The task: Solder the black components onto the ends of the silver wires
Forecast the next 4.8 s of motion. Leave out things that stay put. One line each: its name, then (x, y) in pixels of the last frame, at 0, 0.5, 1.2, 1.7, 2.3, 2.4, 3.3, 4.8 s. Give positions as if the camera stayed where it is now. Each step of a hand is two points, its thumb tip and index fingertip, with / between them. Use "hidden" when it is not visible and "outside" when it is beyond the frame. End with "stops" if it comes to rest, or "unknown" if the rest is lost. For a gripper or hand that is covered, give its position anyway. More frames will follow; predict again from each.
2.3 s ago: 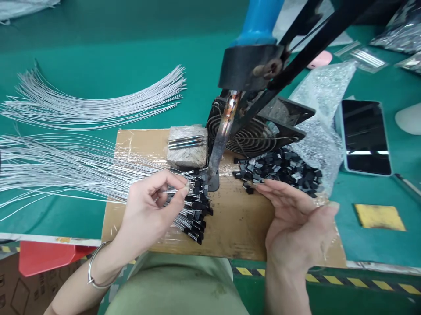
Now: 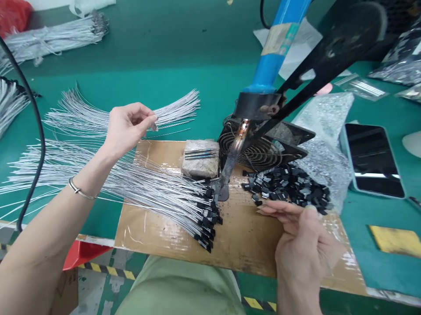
thin solder wire: (320, 245) (317, 246) (311, 245) (310, 248) (246, 244) (245, 242) (252, 234) (255, 233)
small bunch of silver wires: (122, 128) (117, 130) (110, 129) (97, 149) (122, 204) (122, 204) (138, 200) (140, 200)
left hand: (158, 119)/(156, 123) (156, 118)/(154, 122) (153, 113)/(155, 117) (146, 150)/(141, 156) (173, 212)/(163, 223) (182, 211)/(179, 216) (207, 205)/(202, 216) (211, 206)/(206, 215)
right hand: (314, 209)/(272, 208) (310, 210)/(271, 209) (298, 207)/(269, 207) (291, 210)/(263, 212) (212, 224)/(216, 238) (214, 221)/(217, 235) (221, 214)/(216, 214) (222, 212)/(216, 210)

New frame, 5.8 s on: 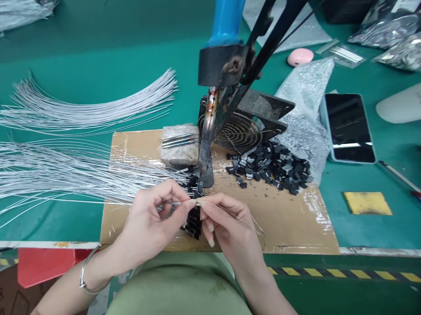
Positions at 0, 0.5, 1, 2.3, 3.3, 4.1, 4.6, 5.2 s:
thin solder wire: (238, 219) (242, 220) (239, 221) (237, 219) (238, 220) (285, 225) (280, 232) (260, 219)
small black component: hidden hidden hidden hidden hidden (249, 185) (251, 188) (223, 191)
left hand: (191, 200)/(187, 211) (189, 198)/(188, 207) (192, 198)/(190, 207) (192, 196)/(188, 204) (191, 197)/(190, 205) (190, 196)/(194, 201) (191, 199)/(194, 206) (188, 195)/(189, 201)
right hand: (203, 203)/(198, 209) (204, 200)/(198, 204) (204, 199)/(199, 206) (203, 199)/(200, 201) (204, 199)/(201, 201) (241, 184)/(246, 187) (252, 189)/(250, 186) (224, 191)/(223, 190)

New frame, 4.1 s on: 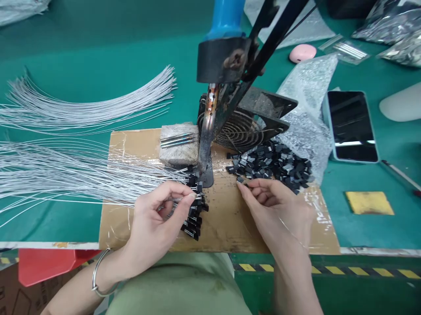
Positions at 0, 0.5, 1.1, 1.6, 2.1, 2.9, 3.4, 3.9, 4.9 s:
thin solder wire: (285, 225) (280, 232) (261, 220) (242, 223) (241, 222) (246, 229) (248, 218) stops
small black component: (249, 185) (251, 188) (222, 191) (199, 193) (199, 192) (200, 182) (203, 178) stops
left hand: (190, 196)/(193, 202) (190, 200)/(194, 207) (187, 195)/(188, 202) (194, 197)/(195, 207) (194, 195)/(195, 204) (194, 186)/(193, 192) (195, 178)/(193, 183) stops
right hand: (241, 184)/(246, 186) (252, 188)/(250, 186) (223, 191)/(222, 191) (203, 196)/(198, 190) (204, 194)/(198, 190) (219, 200)/(224, 216) (218, 189)/(224, 206) stops

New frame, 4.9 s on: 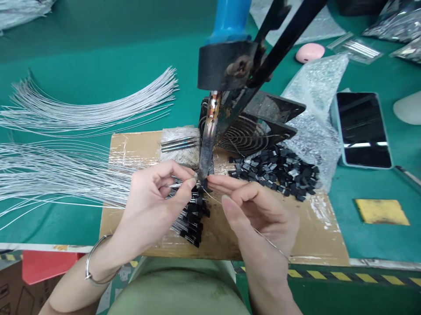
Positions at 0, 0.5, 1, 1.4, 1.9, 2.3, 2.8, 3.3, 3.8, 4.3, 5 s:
thin solder wire: (253, 229) (254, 230) (252, 231) (252, 231) (252, 232) (251, 231) (251, 231) (250, 232) (248, 235) (246, 235) (244, 234)
right hand: (221, 195)/(227, 215) (222, 197)/(227, 216) (220, 196)/(226, 216) (220, 196)/(226, 215) (220, 196)/(226, 216) (218, 196)/(225, 215) (218, 195)/(224, 215) (217, 197)/(223, 215) (215, 200)/(221, 215) stops

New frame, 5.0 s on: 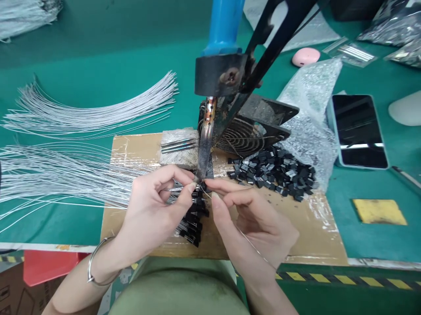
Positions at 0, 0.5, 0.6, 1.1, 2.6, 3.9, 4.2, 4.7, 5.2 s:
thin solder wire: (241, 232) (241, 232) (241, 232) (239, 232) (303, 229) (255, 261) (241, 269) (236, 244) (235, 233)
small bunch of silver wires: hidden hidden hidden hidden (85, 129) (103, 196) (104, 207) (106, 210) (111, 209)
left hand: (194, 187)/(194, 193) (194, 187)/(194, 193) (194, 188)/(193, 194) (194, 187)/(193, 194) (133, 118)/(137, 114) (190, 222)/(176, 228) (186, 208)/(177, 215) (188, 212)/(179, 222) (198, 215)/(188, 222)
right hand: (213, 199)/(217, 213) (212, 199)/(215, 211) (213, 199)/(215, 211) (212, 199)/(215, 213) (283, 188)/(277, 195) (227, 234)/(214, 229) (210, 240)/(206, 211) (203, 216)/(206, 233) (214, 206)/(209, 224)

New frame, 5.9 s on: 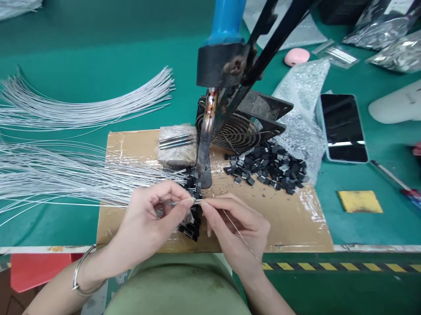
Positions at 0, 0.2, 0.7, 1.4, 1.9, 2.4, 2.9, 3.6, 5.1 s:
thin solder wire: (236, 227) (236, 227) (236, 223) (237, 220) (239, 221) (241, 226) (241, 226) (246, 222) (240, 220)
left hand: (195, 200)/(191, 210) (197, 199)/(191, 211) (193, 198)/(191, 210) (188, 202)/(186, 215) (189, 199)/(185, 214) (190, 198)/(187, 209) (190, 198)/(190, 209) (189, 196)/(186, 210) (187, 201)/(189, 210)
right hand: (203, 207)/(198, 208) (206, 205)/(199, 204) (203, 203)/(197, 200) (201, 204)/(197, 207) (203, 203)/(198, 206) (202, 200)/(197, 203) (203, 198)/(197, 205) (212, 197)/(196, 196) (204, 201)/(200, 205)

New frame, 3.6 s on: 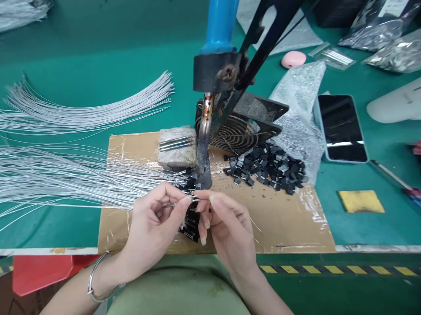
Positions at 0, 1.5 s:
right hand: (211, 198)/(196, 197) (203, 201)/(199, 205)

